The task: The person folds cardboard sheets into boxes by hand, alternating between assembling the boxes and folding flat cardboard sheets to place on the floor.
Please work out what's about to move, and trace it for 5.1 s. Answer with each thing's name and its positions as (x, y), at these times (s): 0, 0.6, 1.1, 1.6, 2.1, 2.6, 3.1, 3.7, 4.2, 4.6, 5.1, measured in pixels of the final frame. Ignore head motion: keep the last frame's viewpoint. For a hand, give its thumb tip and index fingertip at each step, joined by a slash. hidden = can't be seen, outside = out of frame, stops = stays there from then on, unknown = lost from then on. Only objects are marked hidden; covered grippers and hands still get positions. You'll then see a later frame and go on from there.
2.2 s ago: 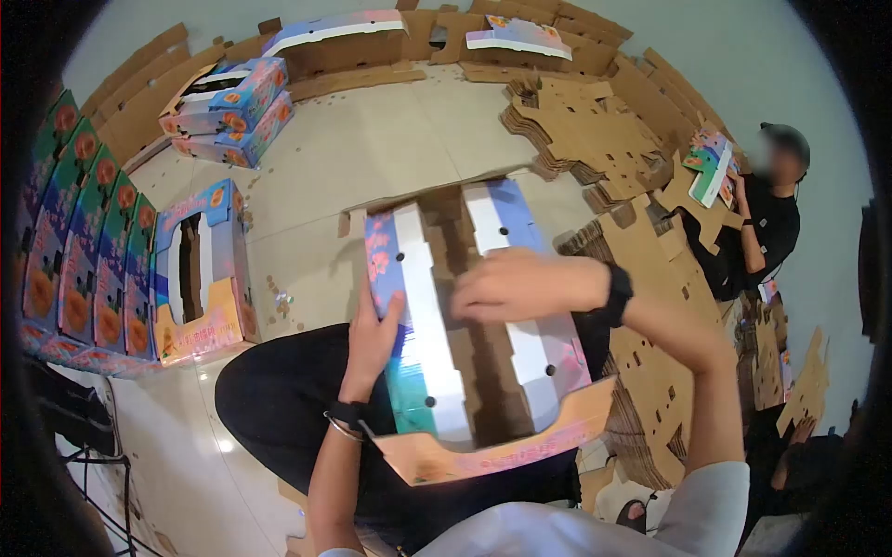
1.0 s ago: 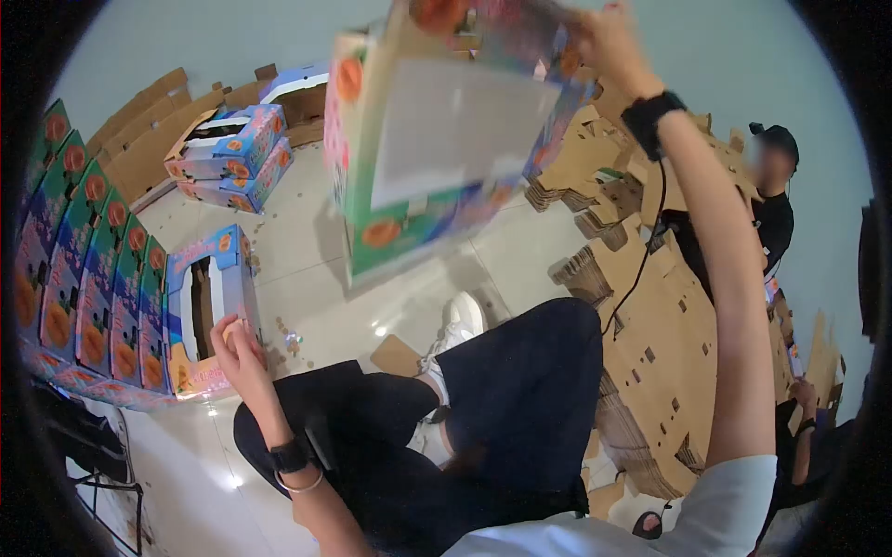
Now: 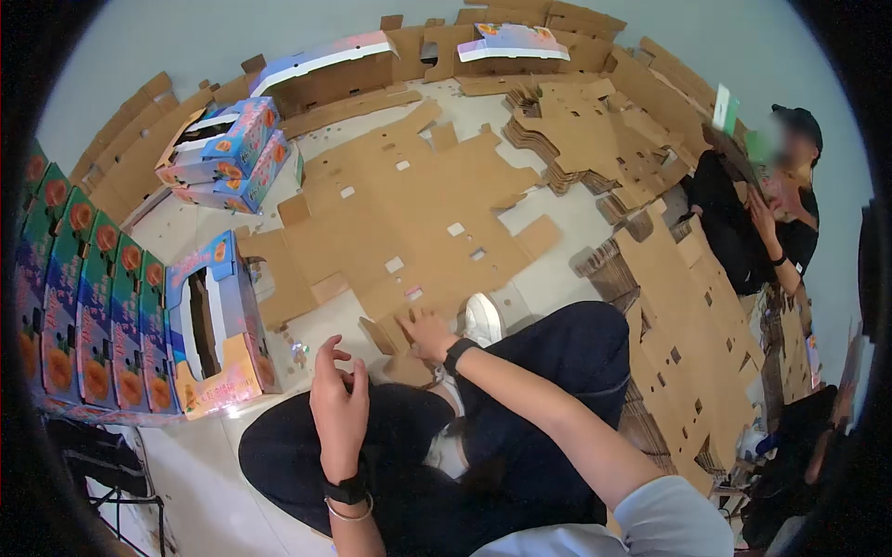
colorful peach-print cardboard box: (404, 220) (393, 206) (391, 213) (398, 197) stops
colorful peach-print cardboard box: (217, 324) (217, 324) (217, 324) (216, 320) (169, 234) (465, 262) (449, 419) (457, 432) (478, 436) (466, 434) (444, 425)
left hand: (357, 365)/(338, 339) (358, 365)/(339, 339) (147, 385)/(154, 374) (255, 358)/(218, 347) (179, 289)/(163, 308) (491, 417)/(470, 390) (321, 311)/(339, 295) (335, 320)/(343, 324) (343, 323)/(355, 328) (328, 324)/(343, 324) (302, 326)/(309, 320)
right hand: (411, 346)/(398, 315) (378, 320)/(381, 281) (363, 349)/(356, 332) (358, 362)/(336, 342) (395, 410)/(373, 373) (553, 380)/(561, 326) (547, 455)/(545, 417) (551, 463)/(546, 457) (581, 455)/(587, 468) (559, 465)/(574, 465) (505, 434)/(520, 432)

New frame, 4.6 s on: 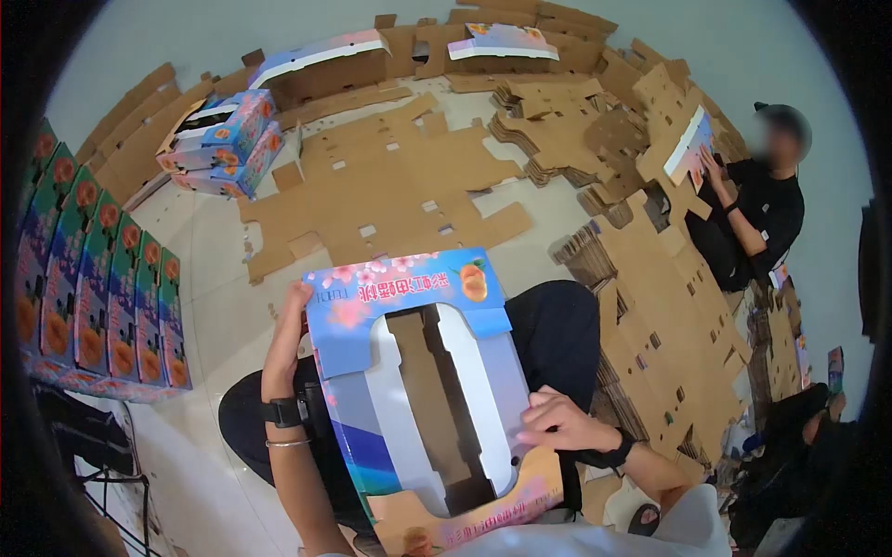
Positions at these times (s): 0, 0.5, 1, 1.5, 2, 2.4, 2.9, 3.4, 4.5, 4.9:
colorful peach-print cardboard box: (432, 401) (412, 392) (409, 384) (420, 385) (435, 400) (434, 403) (430, 396) (433, 393) (473, 385) (473, 337)
left hand: (305, 286)/(320, 290) (281, 285)/(288, 283) (291, 283)/(299, 281) (313, 284)/(324, 282) (310, 287)/(325, 281) (313, 284)/(323, 278) (313, 284)/(335, 281) (305, 286)/(326, 278) (341, 309)/(318, 299) (225, 298)/(249, 281)
right hand: (525, 435)/(541, 438) (469, 399)/(483, 399) (384, 476)/(348, 472) (329, 500)/(346, 473) (349, 340)/(319, 326) (345, 364)/(320, 362) (457, 320)/(422, 281) (502, 325)/(504, 305) (577, 296)/(563, 292) (635, 226)/(622, 213)

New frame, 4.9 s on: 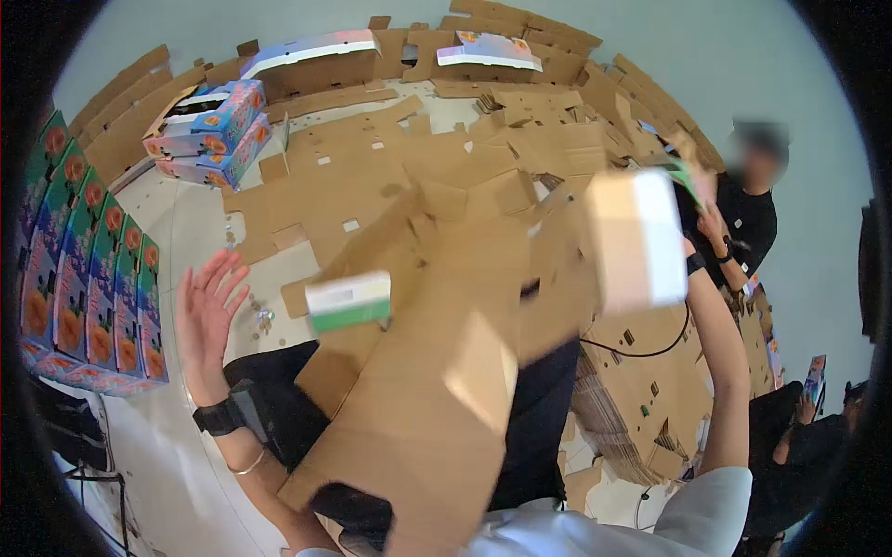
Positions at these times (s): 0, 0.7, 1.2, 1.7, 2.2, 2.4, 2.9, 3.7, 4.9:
colorful peach-print cardboard box: (348, 174) (348, 174) (348, 174) (341, 201) (337, 208) (344, 197) (338, 181) hidden hidden
colorful peach-print cardboard box: (453, 334) (389, 25) (360, 168) (355, 157) (359, 158) (357, 180) (343, 148) (350, 150) (355, 168)
left hand: (199, 269)/(225, 256) (178, 292)/(196, 278) (257, 258)/(260, 264) (349, 331)/(344, 299) (353, 344)/(350, 306) (357, 336)/(351, 296) (348, 310)/(344, 266) (340, 265)/(331, 242) (309, 305)/(304, 274)
right hand: (619, 216)/(607, 204) (482, 13)/outside (411, 244)/(393, 226) (409, 229)/(387, 209) (445, 207)/(416, 189) (461, 234)/(438, 224) (391, 212)/(369, 194) (392, 237)/(376, 205) (426, 242)/(415, 229)

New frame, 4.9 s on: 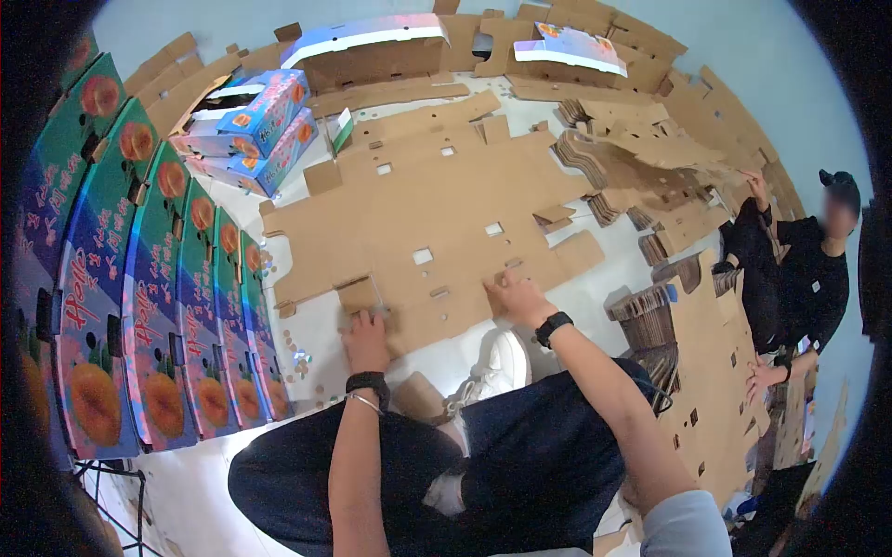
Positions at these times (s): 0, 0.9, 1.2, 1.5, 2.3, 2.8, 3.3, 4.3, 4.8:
colorful peach-print cardboard box: (432, 216) (458, 270) stops
colorful peach-print cardboard box: hidden hidden hidden hidden hidden (536, 311) (500, 437) stops
right hand: (503, 300)/(493, 285) (460, 350)/(466, 345) (453, 394)/(461, 387) (451, 393)/(459, 388) (786, 463)/(765, 295) (595, 378)/(611, 330) (580, 438)/(581, 395) (435, 404)/(402, 387) (571, 437)/(529, 437)

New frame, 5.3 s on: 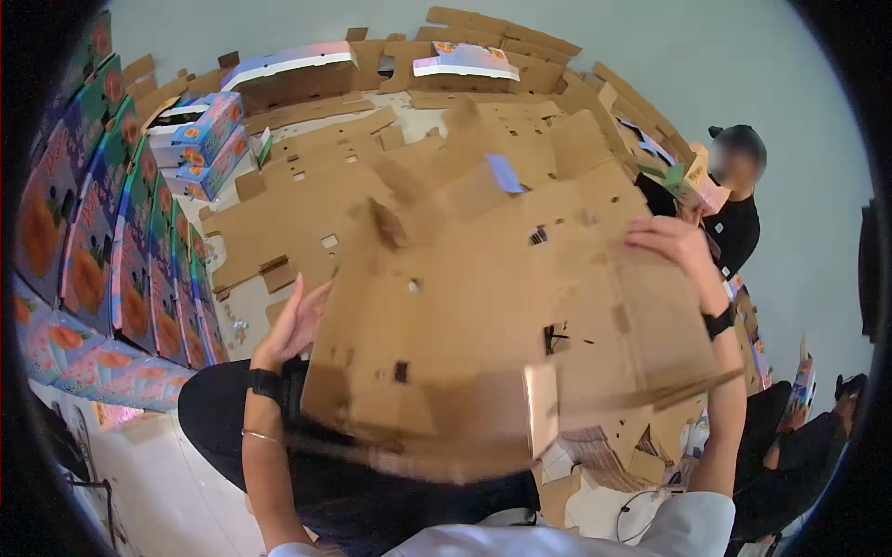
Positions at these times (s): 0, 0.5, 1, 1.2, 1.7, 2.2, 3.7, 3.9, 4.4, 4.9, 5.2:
colorful peach-print cardboard box: (495, 306) (405, 252) (320, 102) (323, 168) (330, 197) (336, 83) (350, 190) (346, 190) (332, 200) stops
left hand: (294, 276)/(334, 286) (195, 271)/(205, 262) (351, 341)/(338, 318) (359, 353)/(351, 328) (362, 355)/(353, 336) (360, 351)/(353, 332) (359, 349)/(363, 319) (356, 347)/(359, 316) (353, 348)/(352, 320) (300, 311)/(286, 286) (296, 315)/(287, 292)
right hand: (651, 252)/(636, 239) (554, 216)/(533, 207) (398, 123)/(371, 105) (385, 229)/(371, 213) (373, 251)/(355, 237) (431, 107)/(427, 90) (383, 238)/(355, 229) (372, 249)/(345, 235) (357, 268)/(338, 253) (393, 262)/(378, 244) (411, 258)/(400, 239)

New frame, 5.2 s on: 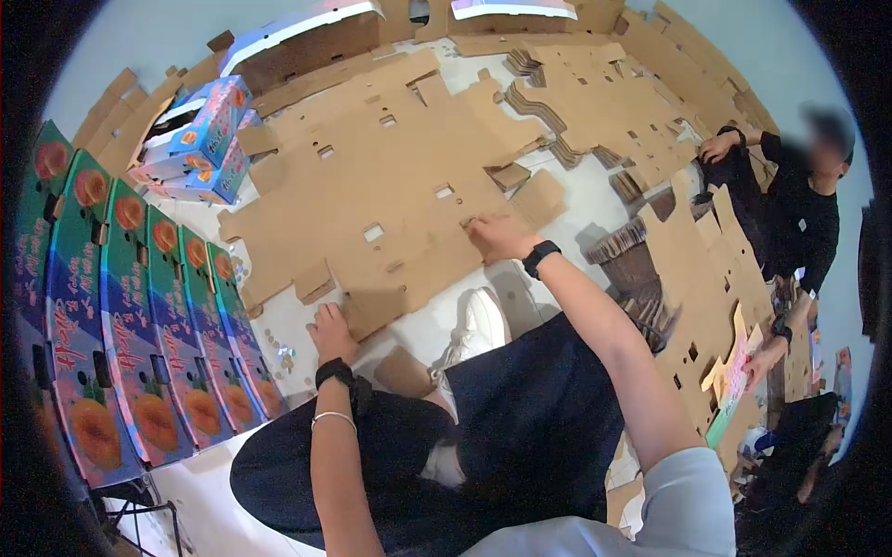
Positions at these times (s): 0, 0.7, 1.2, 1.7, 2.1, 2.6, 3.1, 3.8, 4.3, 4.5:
colorful peach-print cardboard box: (383, 195) (382, 200) (389, 199) (416, 219) stops
colorful peach-print cardboard box: hidden hidden hidden hidden hidden hidden (433, 334) (484, 431) (486, 431) (492, 436)
left hand: (348, 338)/(334, 313) (343, 339)/(335, 309) (356, 352)/(343, 308) (298, 341)/(253, 265) unknown
right hand: (484, 258)/(468, 234) (497, 269)/(485, 246) (490, 261)/(487, 253) (491, 335)/(457, 294) (534, 455)/(503, 417) (516, 474)/(494, 456) (617, 401)/(597, 327) (565, 431)/(573, 369) (564, 365)/(566, 339) (574, 363)/(573, 341)

